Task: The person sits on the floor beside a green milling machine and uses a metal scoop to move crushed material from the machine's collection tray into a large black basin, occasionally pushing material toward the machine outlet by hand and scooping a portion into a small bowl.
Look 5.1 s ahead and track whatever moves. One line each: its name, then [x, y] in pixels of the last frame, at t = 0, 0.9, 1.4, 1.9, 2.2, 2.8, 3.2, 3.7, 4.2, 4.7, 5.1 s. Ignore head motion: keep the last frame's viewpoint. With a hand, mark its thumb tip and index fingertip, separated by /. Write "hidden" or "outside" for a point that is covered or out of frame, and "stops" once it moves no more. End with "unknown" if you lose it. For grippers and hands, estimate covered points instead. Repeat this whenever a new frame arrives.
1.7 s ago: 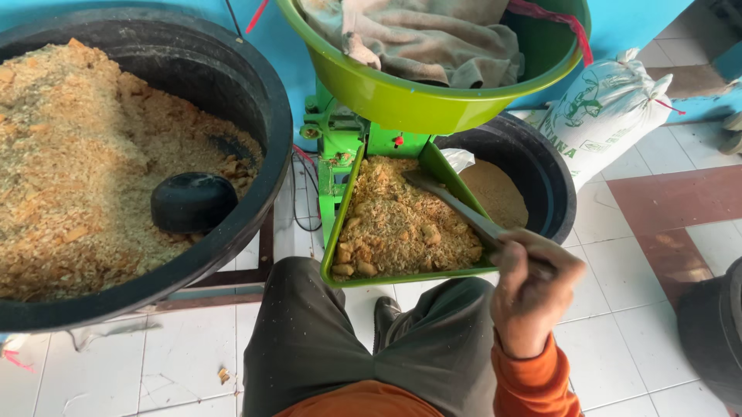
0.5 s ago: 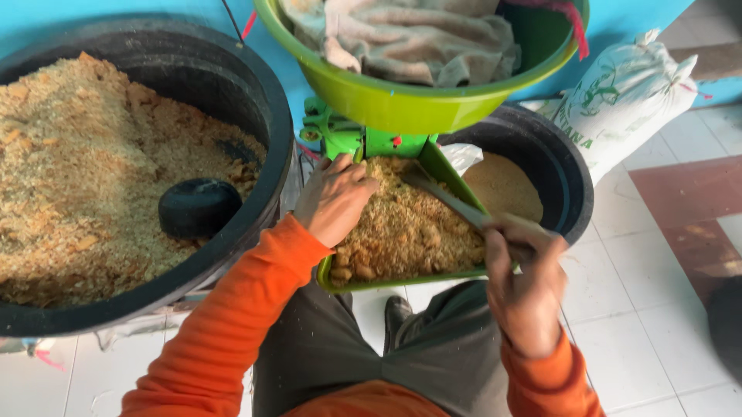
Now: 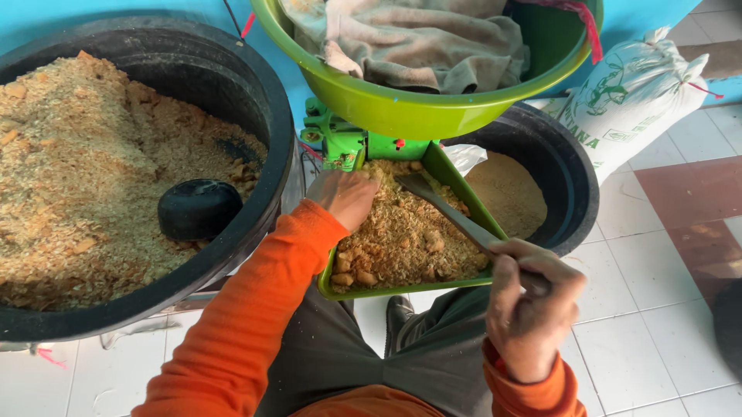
long wooden spatula: [468, 227] [442, 217] [434, 216] [425, 199] [425, 208] [425, 208] [442, 216] [495, 242] [516, 256] [502, 247] [510, 261]
left hand: [361, 192]/[370, 184] [362, 246]/[365, 227] [349, 275]/[346, 267] [368, 267]/[363, 248] [372, 266]/[369, 244] [371, 268]/[365, 242] [371, 267]/[363, 242] [377, 186]/[380, 182] [397, 153]/[404, 142] [368, 169]/[376, 171] [400, 159]/[401, 152]
right hand: [503, 251]/[525, 256] [495, 245]/[518, 251] [484, 239]/[505, 243] [450, 241]/[473, 233] [466, 236]/[494, 239] [444, 237]/[466, 234] [468, 253]/[490, 259] [564, 292]/[598, 302] [589, 309]/[627, 322] [551, 290]/[587, 299] [590, 315]/[621, 330]

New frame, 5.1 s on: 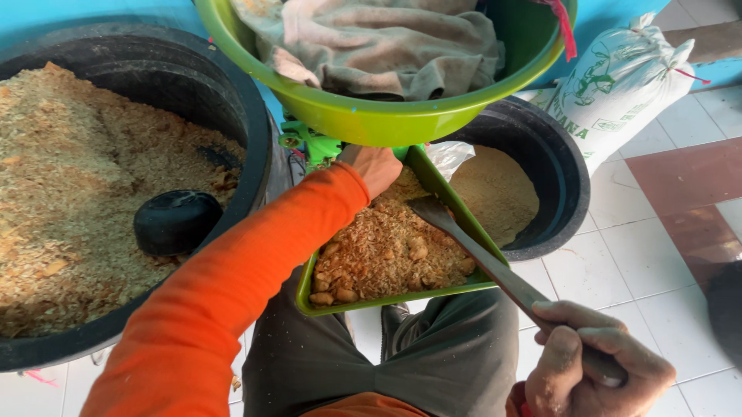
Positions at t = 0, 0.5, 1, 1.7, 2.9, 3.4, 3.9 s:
long wooden spatula: [493, 268] [503, 275] [511, 282] [513, 280] [443, 201] [444, 226] [454, 220]
left hand: [382, 161]/[383, 154] [371, 173]/[372, 168] [376, 160]/[380, 156] [389, 178]/[387, 175] [140, 385]/[126, 390] [243, 316]/[246, 301] [365, 243]/[363, 228]
right hand: [575, 323]/[608, 336] [576, 338]/[607, 348] [592, 342]/[628, 347] [600, 342]/[638, 349] [491, 246]/[495, 249] [489, 251]/[515, 261] [494, 232]/[517, 240]

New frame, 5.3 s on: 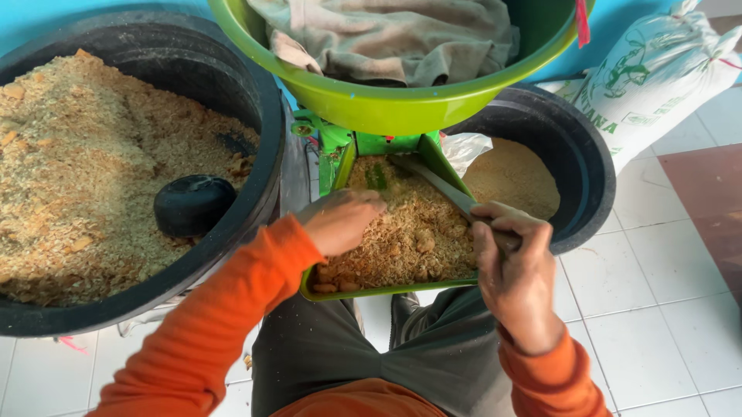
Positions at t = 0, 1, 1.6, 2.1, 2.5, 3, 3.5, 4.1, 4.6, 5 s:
long wooden spatula: [452, 195] [405, 218] [391, 208] [469, 235] [491, 258] [504, 266] [451, 222] [409, 211] [423, 208] [403, 217]
left hand: [357, 221]/[379, 207] [379, 246]/[380, 224] [379, 248]/[379, 227] [379, 236]/[386, 218] [403, 153]/[409, 139] [403, 157]/[404, 151] [363, 179]/[356, 178] [210, 386]/[202, 380] [248, 323]/[243, 308] [361, 245]/[352, 222]
right hand: [491, 236]/[517, 233] [444, 259]/[471, 261] [419, 260]/[437, 259] [527, 285]/[561, 293] [561, 324]/[594, 336] [570, 327]/[599, 340] [481, 258]/[498, 262] [438, 261]/[451, 257] [439, 243]/[450, 234] [433, 258]/[435, 243]

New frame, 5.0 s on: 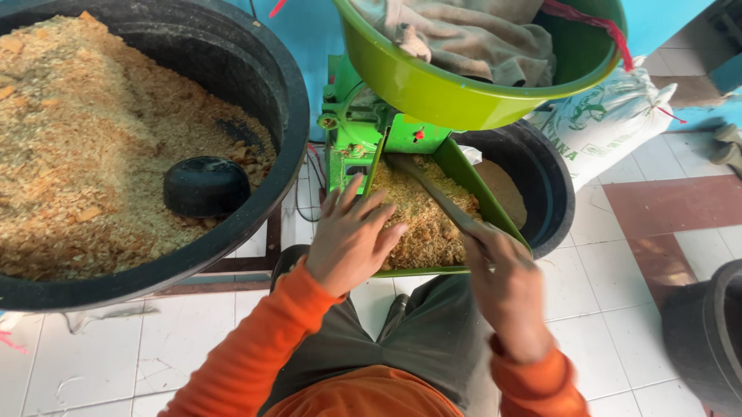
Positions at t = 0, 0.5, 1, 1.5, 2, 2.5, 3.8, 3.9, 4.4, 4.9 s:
long wooden spatula: [446, 204] [521, 227] [455, 202] [454, 201] [473, 210] [471, 208] [527, 212] [526, 219] [471, 194] [479, 194]
right hand: [472, 241]/[476, 228] [564, 265]/[571, 254] [465, 232]/[467, 217] [476, 236]/[474, 217] [498, 250]/[496, 232] [500, 250]/[497, 231] [569, 247]/[564, 230] [554, 251]/[545, 225] [500, 224]/[494, 203] [517, 229]/[509, 206]

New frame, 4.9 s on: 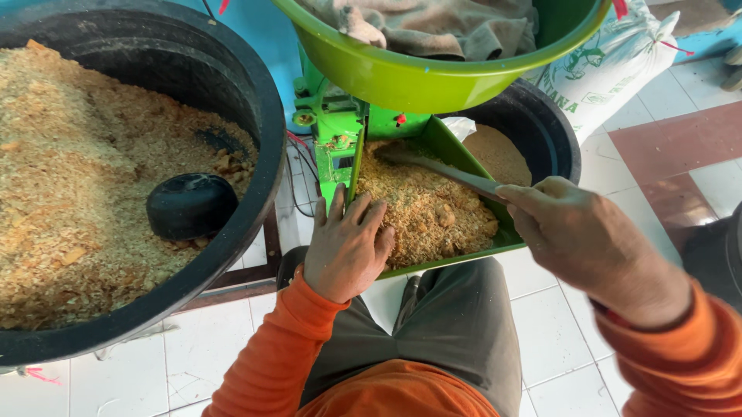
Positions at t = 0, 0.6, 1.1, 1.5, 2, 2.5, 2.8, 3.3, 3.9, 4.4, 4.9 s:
long wooden spatula: [470, 181] [456, 186] [461, 187] [455, 182] [539, 198] [531, 209] [517, 206] [463, 178] [456, 199] [442, 178] [554, 204]
right hand: [515, 214]/[503, 189] [481, 224]/[475, 198] [489, 223]/[477, 196] [475, 216]/[471, 195] [608, 243]/[601, 220] [575, 243]/[575, 219] [534, 231]/[535, 211] [480, 205]/[482, 193] [483, 231]/[482, 215] [452, 203]/[455, 193] [613, 229]/[614, 218]

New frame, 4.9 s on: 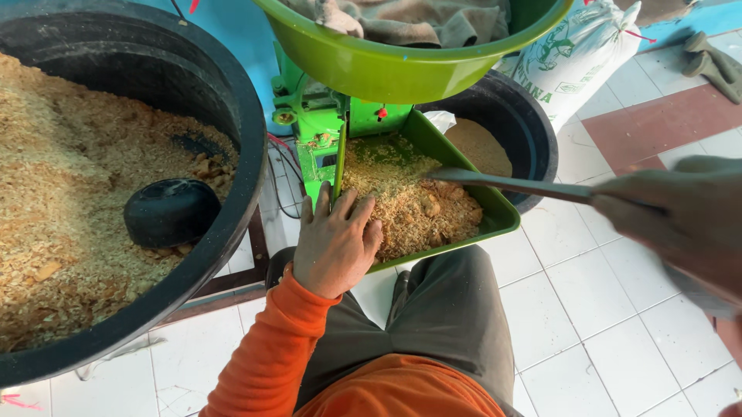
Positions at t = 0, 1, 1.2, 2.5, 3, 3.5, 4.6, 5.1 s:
long wooden spatula: [536, 188] [556, 229] [562, 235] [478, 186] [462, 192] [437, 178] [475, 187] [474, 189]
left hand: [375, 225]/[368, 198] [406, 152]/[410, 143] [411, 134]/[409, 135] [373, 211]/[374, 191] [379, 218]/[375, 195] [383, 219]/[378, 194] [383, 225]/[381, 198] [383, 225]/[380, 198]
right hand: [593, 208]/[593, 198] [603, 277]/[599, 245] [623, 280]/[618, 251] [511, 231]/[512, 213] [485, 219]/[486, 210] [466, 213]/[465, 203] [510, 218]/[518, 205] [501, 212]/[503, 197]

